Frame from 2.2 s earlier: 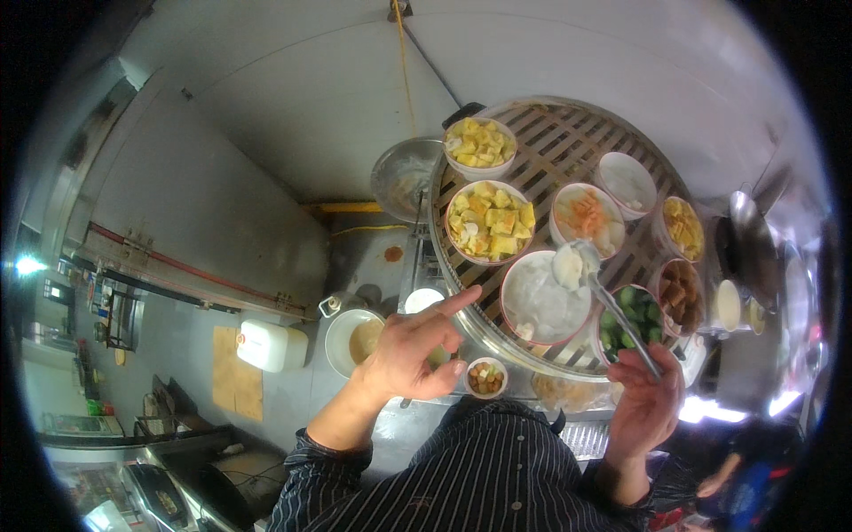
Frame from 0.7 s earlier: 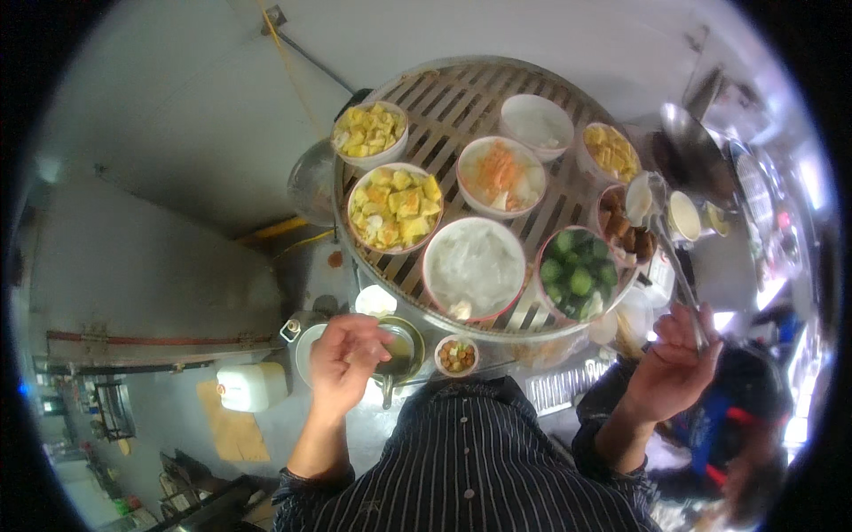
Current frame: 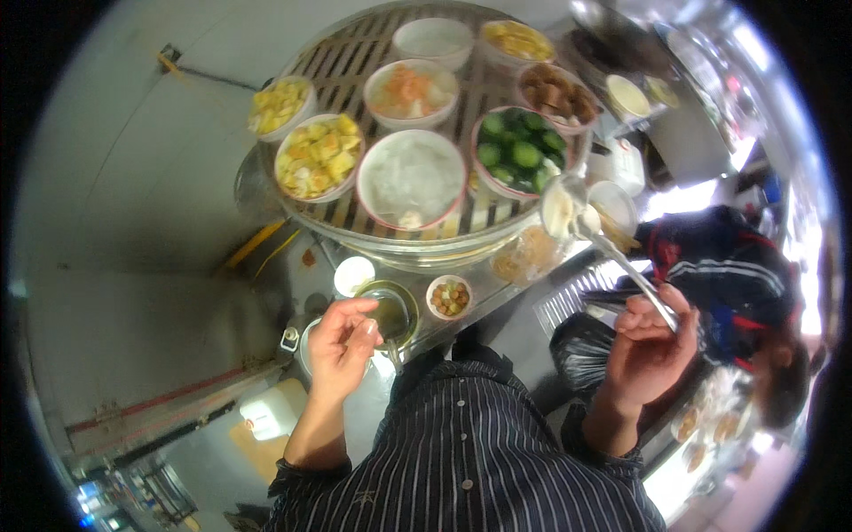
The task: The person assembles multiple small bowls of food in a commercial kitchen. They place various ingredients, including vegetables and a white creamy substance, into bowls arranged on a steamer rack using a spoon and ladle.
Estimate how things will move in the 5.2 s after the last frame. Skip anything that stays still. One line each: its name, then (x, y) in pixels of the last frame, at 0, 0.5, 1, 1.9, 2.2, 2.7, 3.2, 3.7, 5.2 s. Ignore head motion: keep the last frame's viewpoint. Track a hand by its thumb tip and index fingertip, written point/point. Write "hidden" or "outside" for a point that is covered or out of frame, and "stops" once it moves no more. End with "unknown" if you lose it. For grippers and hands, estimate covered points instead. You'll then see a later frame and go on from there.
long metal spoon: (599, 242) (590, 353) (554, 424) outside outside (566, 484) (463, 429) (383, 339) hidden
left hand: (367, 322)/(372, 306) (383, 346)/(390, 330) (415, 382)/(423, 364) (538, 505)/(550, 495) (521, 503)/(535, 487) (457, 483)/(472, 465) (413, 475)/(426, 452) (321, 430)/(327, 409) (386, 369)/(386, 365)
right hand: (698, 318)/(668, 286) (652, 430)/(629, 404) (598, 478)/(577, 450) outside outside (554, 514)/(556, 486) (495, 477)/(482, 446) (421, 363)/(413, 349) (431, 369)/(417, 382)

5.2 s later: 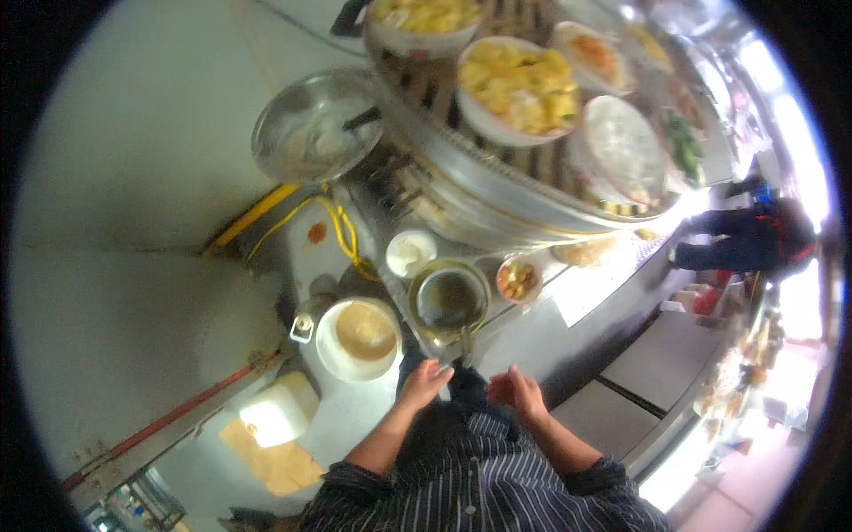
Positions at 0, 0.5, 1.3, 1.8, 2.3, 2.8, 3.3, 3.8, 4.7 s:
large metal dipper with handle: (449, 301) (450, 299) (354, 361) (354, 331) (359, 325) (349, 352) (308, 304) (305, 8) (307, 16)
left hand: (450, 368)/(439, 362) (475, 329)/(464, 334) (372, 381)/(365, 383) (375, 347)/(370, 354) (375, 336)/(375, 346) (366, 388)/(364, 395) (315, 387)/(317, 397) (286, 67)/(250, 130) (311, 58)/(260, 116)
right hand: (514, 366)/(494, 380) (555, 394)/(540, 399) (491, 404)/(489, 408) (472, 426)/(475, 429) (464, 424)/(467, 428) (454, 428)/(456, 431) (472, 398)/(466, 397) (547, 359)/(538, 357) (580, 307)/(572, 307)

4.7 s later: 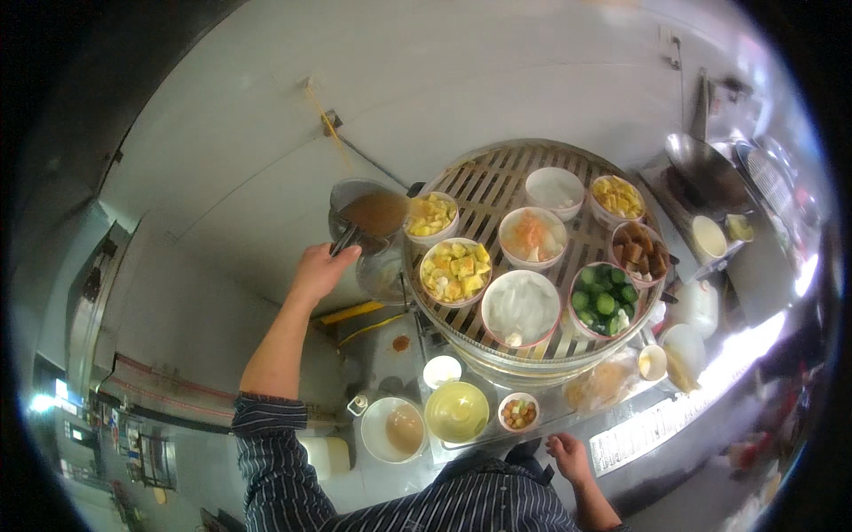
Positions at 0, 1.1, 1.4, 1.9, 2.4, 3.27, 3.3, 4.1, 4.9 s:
large metal dipper with handle: (367, 215) (410, 177) (477, 165) (503, 167) (505, 164) (501, 163) (501, 163) (501, 163) (486, 203)
left hand: (357, 249)/(337, 267) (385, 203)/(368, 229) (460, 190)/(442, 213) (492, 198)/(469, 201) (493, 197)/(468, 200) (492, 204)/(466, 202) (492, 204)/(465, 202) (492, 197)/(470, 200) (470, 263)/(441, 254)
right hand: (553, 440)/(549, 440) (577, 424)/(573, 426) (581, 427)/(576, 428) (588, 429)/(583, 431) (588, 430)/(583, 431) (586, 428)/(581, 430) (586, 428)/(581, 429) (585, 427)/(580, 428) (572, 422)/(571, 428)

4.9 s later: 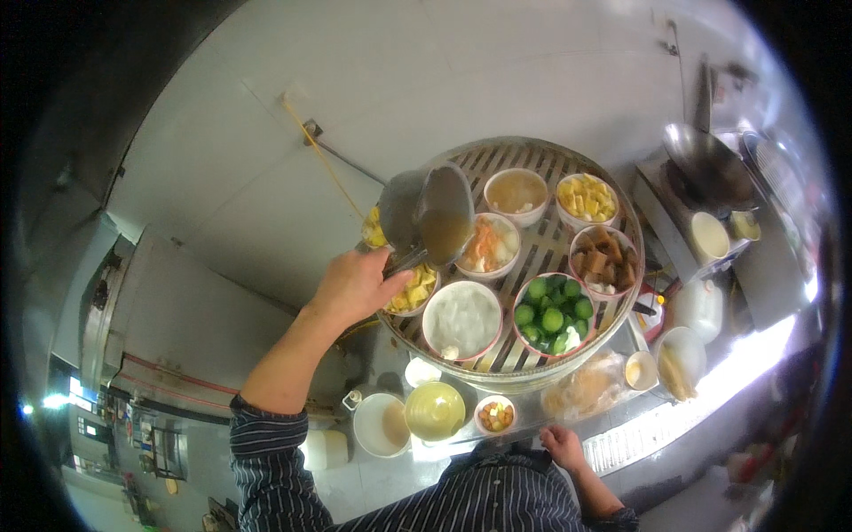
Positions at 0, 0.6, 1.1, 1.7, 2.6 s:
large metal dipper with handle: (427, 215) (434, 205) (381, 204) (361, 418) (403, 413)
left hand: (409, 277)/(384, 267) (415, 273)/(387, 266) (353, 255)/(351, 280) (360, 437)/(359, 449) (409, 417)/(409, 426)
right hand: (545, 431)/(545, 436) (544, 434)/(544, 437) (530, 438)/(531, 439) (491, 459)/(497, 459) (483, 497)/(489, 487)

